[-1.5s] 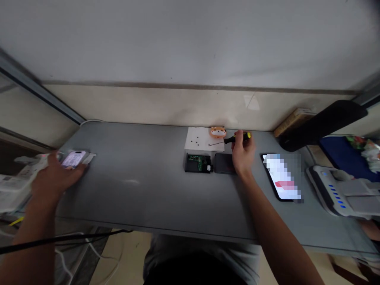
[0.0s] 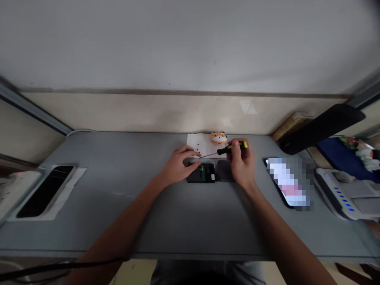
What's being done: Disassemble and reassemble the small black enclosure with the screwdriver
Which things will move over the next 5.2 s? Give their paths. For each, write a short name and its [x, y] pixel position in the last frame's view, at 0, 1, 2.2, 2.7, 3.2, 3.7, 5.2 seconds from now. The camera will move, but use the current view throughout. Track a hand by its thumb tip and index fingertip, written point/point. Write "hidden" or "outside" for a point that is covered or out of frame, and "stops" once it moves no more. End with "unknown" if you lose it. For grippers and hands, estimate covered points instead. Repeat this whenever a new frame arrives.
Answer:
black and yellow screwdriver: [226, 150] [216, 156] [203, 151] [203, 148] [205, 149] [204, 149] [208, 150]
left hand: [198, 161]/[201, 156] [182, 156]/[188, 159] [187, 163]/[195, 166] [187, 164]/[192, 167] [188, 164]/[192, 168] [188, 164]/[193, 167] [188, 164]/[195, 164]
right hand: [234, 139]/[229, 146] [219, 149]/[218, 154] [197, 144]/[203, 150] [198, 137]/[203, 144] [199, 138]/[205, 146] [198, 140]/[203, 148] [207, 133]/[214, 143]

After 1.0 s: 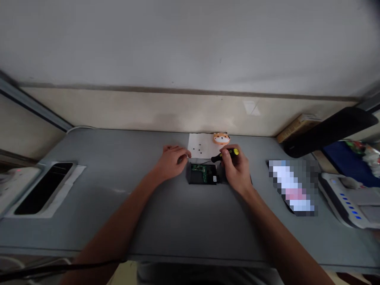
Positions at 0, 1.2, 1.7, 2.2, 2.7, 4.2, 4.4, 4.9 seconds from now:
black and yellow screwdriver: [220, 158] [206, 153] [206, 150] [208, 150] [208, 151] [212, 151] stops
left hand: [183, 156]/[189, 159] [188, 164]/[196, 167] [189, 165]/[194, 168] [189, 165]/[194, 168] [189, 165]/[195, 168] [189, 164]/[197, 165] [190, 164]/[199, 164] [193, 163]/[197, 165]
right hand: [222, 151]/[222, 155] [200, 145]/[206, 151] [201, 138]/[207, 145] [203, 139]/[208, 147] [201, 141]/[207, 149] [210, 134]/[217, 145] [209, 136]/[216, 144] [213, 134]/[221, 145]

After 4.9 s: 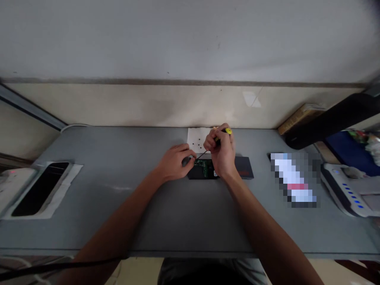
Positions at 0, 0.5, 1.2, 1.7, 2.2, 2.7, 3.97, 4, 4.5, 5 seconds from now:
black and yellow screwdriver: [214, 144] [222, 141] [225, 141] [226, 141] [228, 140] [227, 140] [214, 146] [215, 146] [210, 148] [205, 145]
left hand: [193, 159]/[196, 160] [196, 157]/[197, 160] [200, 155]/[200, 157] [201, 156]/[202, 158] [201, 155]/[201, 159] [199, 157]/[202, 158] [186, 158]/[195, 161] stops
right hand: [213, 126]/[222, 138] [225, 125]/[233, 138] [228, 128]/[235, 139] [231, 127]/[235, 138] [233, 127]/[239, 138] [231, 126]/[236, 137] [213, 133]/[221, 140] [213, 133]/[221, 140] [206, 134]/[214, 143] [213, 130]/[200, 130]

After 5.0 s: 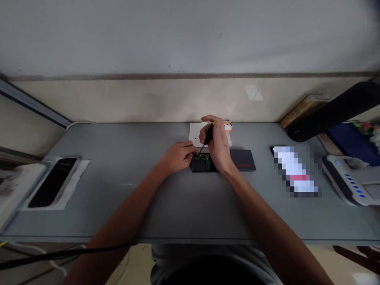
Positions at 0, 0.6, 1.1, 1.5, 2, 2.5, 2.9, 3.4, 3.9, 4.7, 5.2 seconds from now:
black and yellow screwdriver: [208, 137] [209, 137] [207, 136] [215, 133] [220, 138] [216, 139] [236, 134] [238, 143] [233, 140] [232, 140] [235, 139]
left hand: [188, 152]/[197, 154] [189, 152]/[198, 155] [189, 152]/[198, 155] [189, 151]/[198, 155] [188, 150]/[197, 155] [187, 152]/[198, 155] [188, 150]/[197, 153] [213, 171]/[217, 150] [212, 170]/[217, 155] [212, 169]/[213, 163] [212, 168]/[212, 163]
right hand: [216, 121]/[203, 122] [217, 119]/[212, 129] [215, 119]/[206, 125] [230, 114]/[214, 124] [219, 117]/[221, 130] [206, 124]/[216, 132] [251, 114]/[242, 126] [242, 125]/[239, 141] [242, 126]/[231, 140] [242, 123]/[238, 134] [249, 119]/[236, 129]

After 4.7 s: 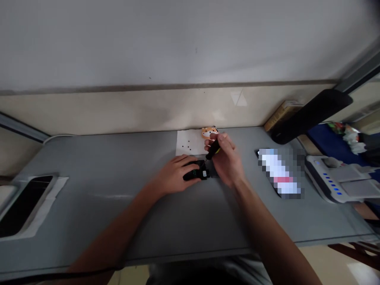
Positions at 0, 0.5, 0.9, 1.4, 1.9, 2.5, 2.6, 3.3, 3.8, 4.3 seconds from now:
black and yellow screwdriver: [213, 150] [216, 148] [225, 152] [222, 147] [231, 168] [227, 169] [226, 172] [231, 145] [215, 148] [223, 144]
black enclosure base with circuit board: [196, 172] [196, 171] [198, 171] [199, 171] [196, 171] [192, 170] [192, 171] hidden hidden [205, 167]
dark gray vented enclosure cover: [214, 170] [214, 170] [214, 170] [214, 170] [222, 168] [211, 169] [210, 169] [205, 172] [206, 168] [205, 162]
left hand: [199, 177]/[200, 171] [199, 176]/[199, 172] [203, 178]/[201, 173] [202, 178]/[202, 172] [191, 184]/[195, 167] [187, 181]/[192, 161] [189, 182]/[193, 159] [197, 182]/[197, 166] [192, 170]/[197, 164] [189, 160]/[194, 164]
right hand: [219, 133]/[219, 143] [227, 129]/[217, 138] [232, 130]/[223, 144] [217, 134]/[217, 142] [228, 181]/[219, 160] [225, 179]/[211, 166] [223, 178]/[210, 165] [246, 125]/[233, 140] [219, 139]/[214, 146] [238, 130]/[226, 143]

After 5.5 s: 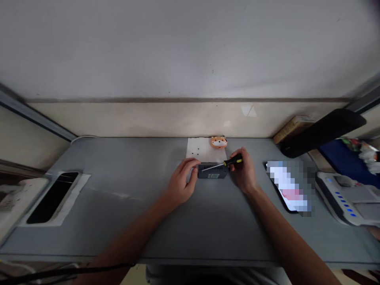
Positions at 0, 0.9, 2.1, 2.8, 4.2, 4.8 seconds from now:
black and yellow screwdriver: [230, 162] [221, 157] [243, 160] [240, 162] [233, 152] [245, 155]
dark gray vented enclosure cover: [212, 167] [212, 168] [206, 168] [208, 169] [209, 186] [213, 183]
left hand: [194, 169]/[201, 164] [194, 173]/[202, 174] [201, 170]/[205, 171] [205, 174]/[212, 171] [198, 171]/[200, 170] [201, 183]/[202, 172]
right hand: [242, 146]/[232, 158] [225, 152]/[219, 155] [252, 153]/[251, 157] [248, 153]/[247, 158] [246, 144]/[236, 150] [259, 147]/[253, 152]

